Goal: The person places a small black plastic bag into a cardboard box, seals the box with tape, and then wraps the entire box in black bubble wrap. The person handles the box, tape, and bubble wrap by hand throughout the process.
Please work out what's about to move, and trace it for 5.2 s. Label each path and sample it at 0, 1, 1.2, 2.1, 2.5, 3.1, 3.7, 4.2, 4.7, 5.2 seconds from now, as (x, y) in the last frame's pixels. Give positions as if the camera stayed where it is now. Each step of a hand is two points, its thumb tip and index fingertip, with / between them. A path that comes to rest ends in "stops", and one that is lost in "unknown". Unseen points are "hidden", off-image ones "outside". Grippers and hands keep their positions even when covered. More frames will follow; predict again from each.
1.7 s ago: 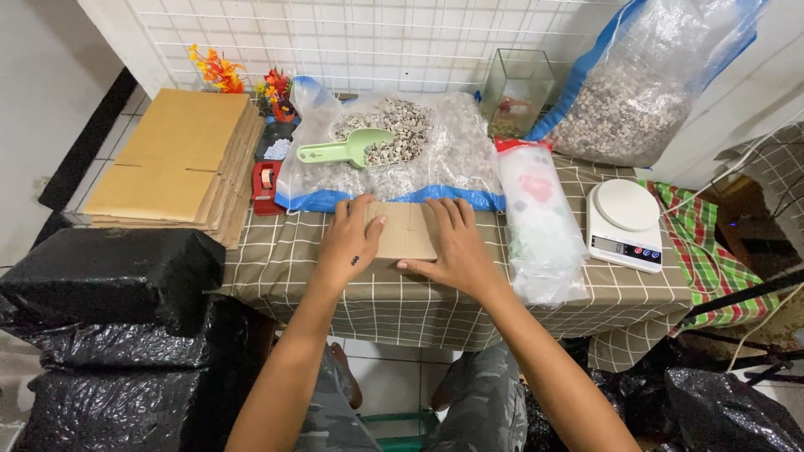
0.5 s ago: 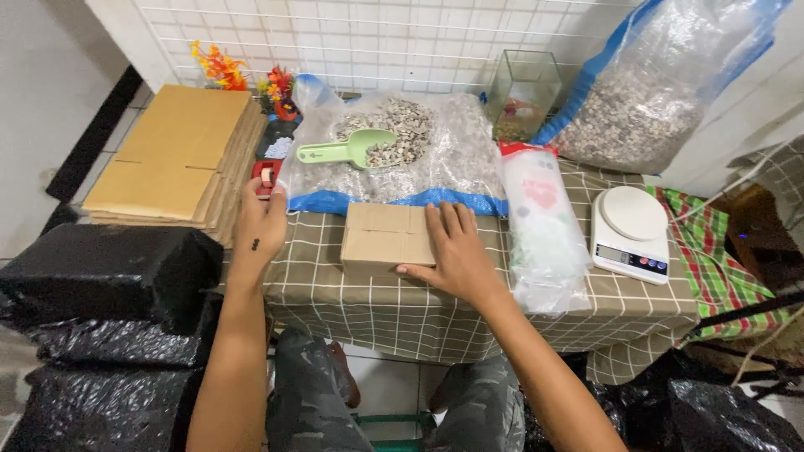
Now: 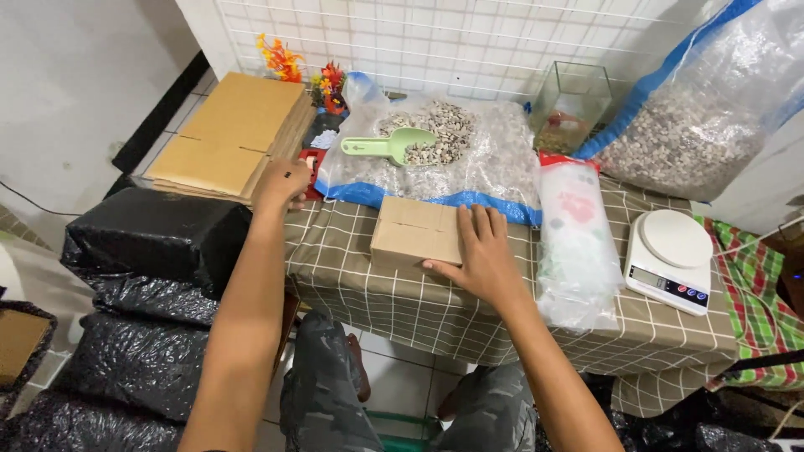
strip of clear tape: hidden (299, 187) (298, 188) (300, 197) (329, 216) (424, 232) (427, 231) (425, 233) hidden hidden
left hand: (297, 165)/(303, 182) (294, 180)/(297, 184) (301, 178)/(299, 188) (303, 198)/(304, 205) (340, 213)/(339, 209) (422, 237)/(430, 230) (422, 237)/(426, 212) (420, 231)/(414, 215) (421, 229)/(412, 218) (423, 227)/(411, 222)

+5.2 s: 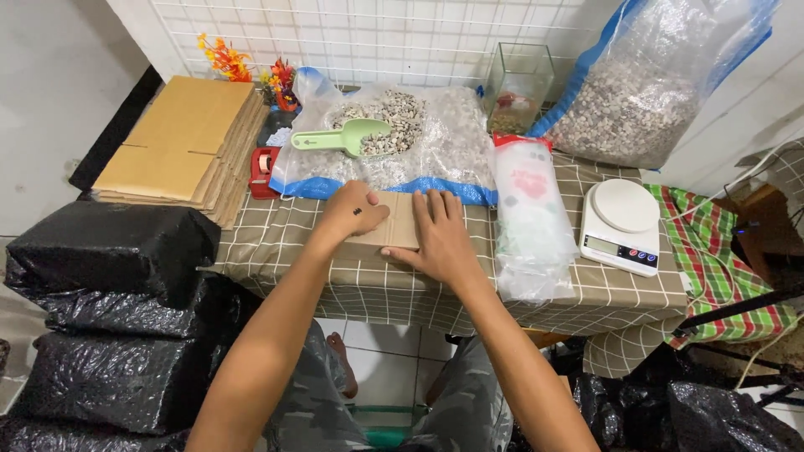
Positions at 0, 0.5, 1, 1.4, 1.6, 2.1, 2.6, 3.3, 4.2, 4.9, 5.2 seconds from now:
left hand: (386, 212)/(375, 208) (386, 204)/(384, 187) (390, 220)/(389, 191) (389, 245)/(388, 191) (389, 245)/(386, 173) (330, 236)/(318, 201) (324, 229)/(328, 210) (322, 220)/(335, 218) (308, 225)/(304, 211) (499, 314)/(493, 319) (485, 412)/(492, 395)
right hand: (385, 251)/(415, 193) (386, 251)/(416, 194) (386, 252)/(415, 194) (387, 252)/(415, 193) (387, 252)/(415, 192) (397, 255)/(421, 186) (500, 231)/(492, 215) (452, 253)/(458, 228) (432, 271)/(482, 229) outside outside

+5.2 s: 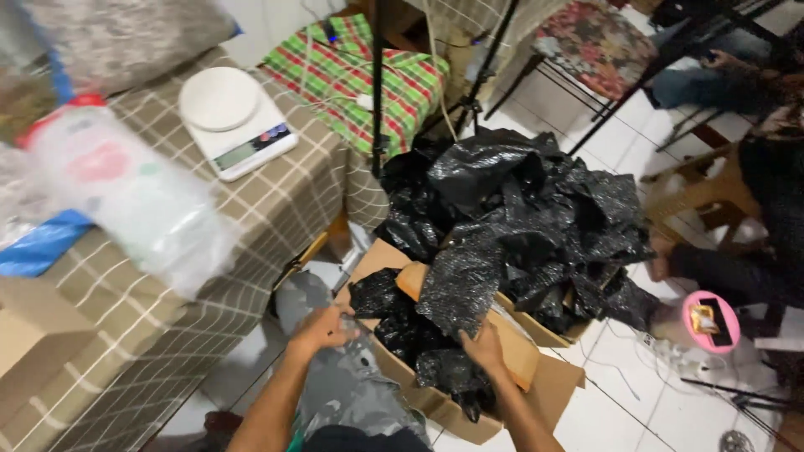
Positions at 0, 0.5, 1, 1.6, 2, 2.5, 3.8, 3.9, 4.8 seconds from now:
black bubble wrap sheet: (487, 167) (487, 167) (487, 167) (487, 167) (487, 167) (502, 168) (274, 353) (275, 365) outside
left hand: (354, 335)/(350, 317) (351, 316)/(341, 311) (353, 311)/(342, 306) (344, 301)/(341, 302) (348, 294)/(348, 301) (345, 295)/(349, 301) outside/(132, 411) outside/(47, 438) outside
right hand: (462, 334)/(478, 317) (439, 341)/(451, 316) (469, 322)/(469, 320) (477, 271)/(485, 259) (486, 196)/(501, 207) (510, 182)/(502, 184) (344, 290)/(325, 272) (332, 319)/(312, 296) (126, 347)/(132, 333)

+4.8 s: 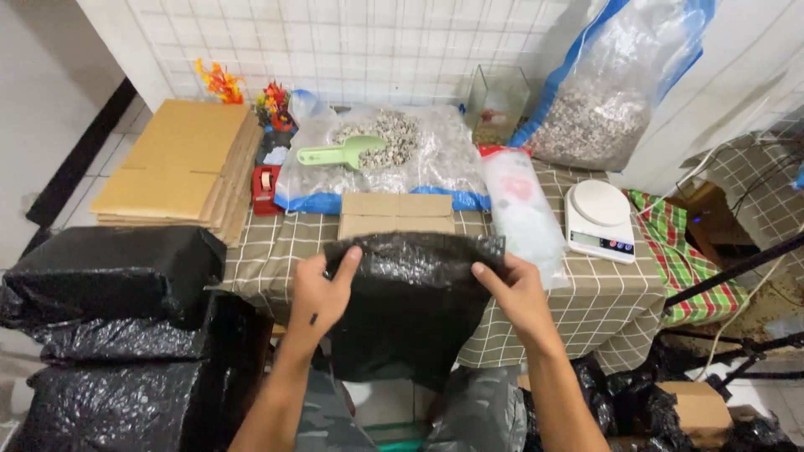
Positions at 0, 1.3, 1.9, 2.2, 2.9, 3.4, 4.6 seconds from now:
small cardboard box: (397, 217) (383, 217) (374, 200) (340, 146) (395, 231) (403, 242) (394, 227)
black bubble wrap sheet: (404, 305) (499, 358) (490, 376) (405, 322) (394, 320) (404, 367) (404, 367)
left hand: (361, 246)/(350, 286) (363, 255)/(355, 190) (357, 237)/(337, 178) (320, 206)/(278, 137) (367, 262)/(358, 199) (377, 267)/(368, 213) (434, 363)/(430, 355)
right hand: (474, 268)/(474, 264) (551, 301)/(545, 314) (508, 324)/(506, 338) (430, 286)/(429, 288) (427, 218)/(424, 206) (484, 244)/(478, 243) (473, 360)/(476, 346)

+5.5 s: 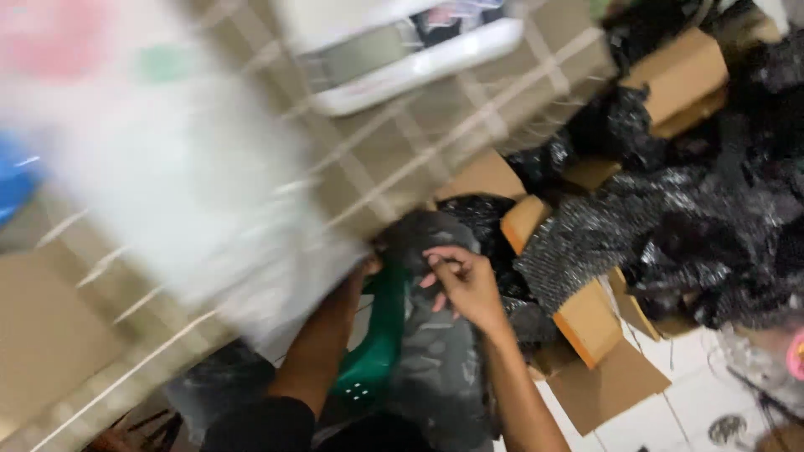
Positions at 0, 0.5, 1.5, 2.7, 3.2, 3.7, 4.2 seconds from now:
small cardboard box: (50, 333) (50, 333) (50, 333) (50, 333) (50, 333) (50, 333) outside
black bubble wrap sheet: (335, 261) (349, 221) (379, 200) outside outside outside outside
left hand: (372, 246)/(373, 242) (428, 223)/(426, 215) (393, 195)/(379, 205) outside outside outside outside
right hand: (436, 261)/(427, 255) (472, 290)/(472, 284) (461, 262)/(464, 264) outside outside/(124, 442) (83, 411)/(175, 439) outside

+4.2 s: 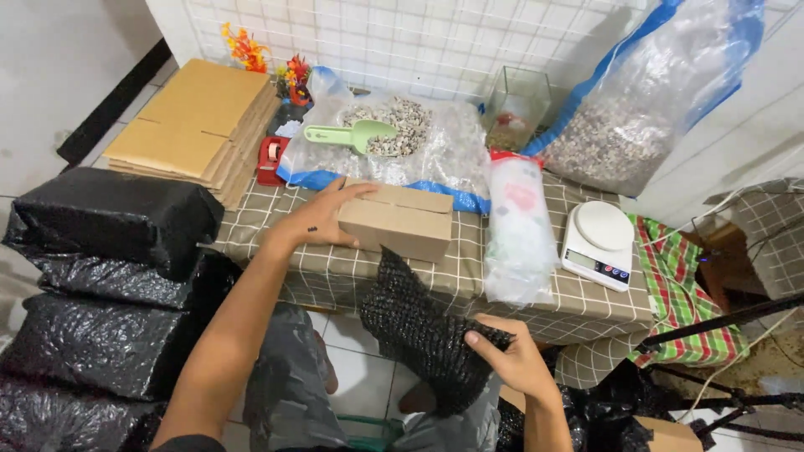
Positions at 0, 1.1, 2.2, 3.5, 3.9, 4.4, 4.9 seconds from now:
small cardboard box: (396, 221) (408, 226) (416, 223) (415, 230) stops
black bubble wrap sheet: (427, 333) (406, 302) (403, 286) stops
left hand: (351, 248)/(374, 189) (373, 256)/(381, 198) (354, 229)/(354, 211) (355, 214)/(357, 216) (371, 183)/(361, 205) (382, 219)/(361, 218) (390, 223)/(370, 216)
right hand: (465, 337)/(466, 345) (462, 224)/(462, 237) (454, 252)/(465, 230) (456, 224)/(470, 184) (438, 237)/(444, 211) (437, 240)/(451, 230) (437, 241)/(448, 229)

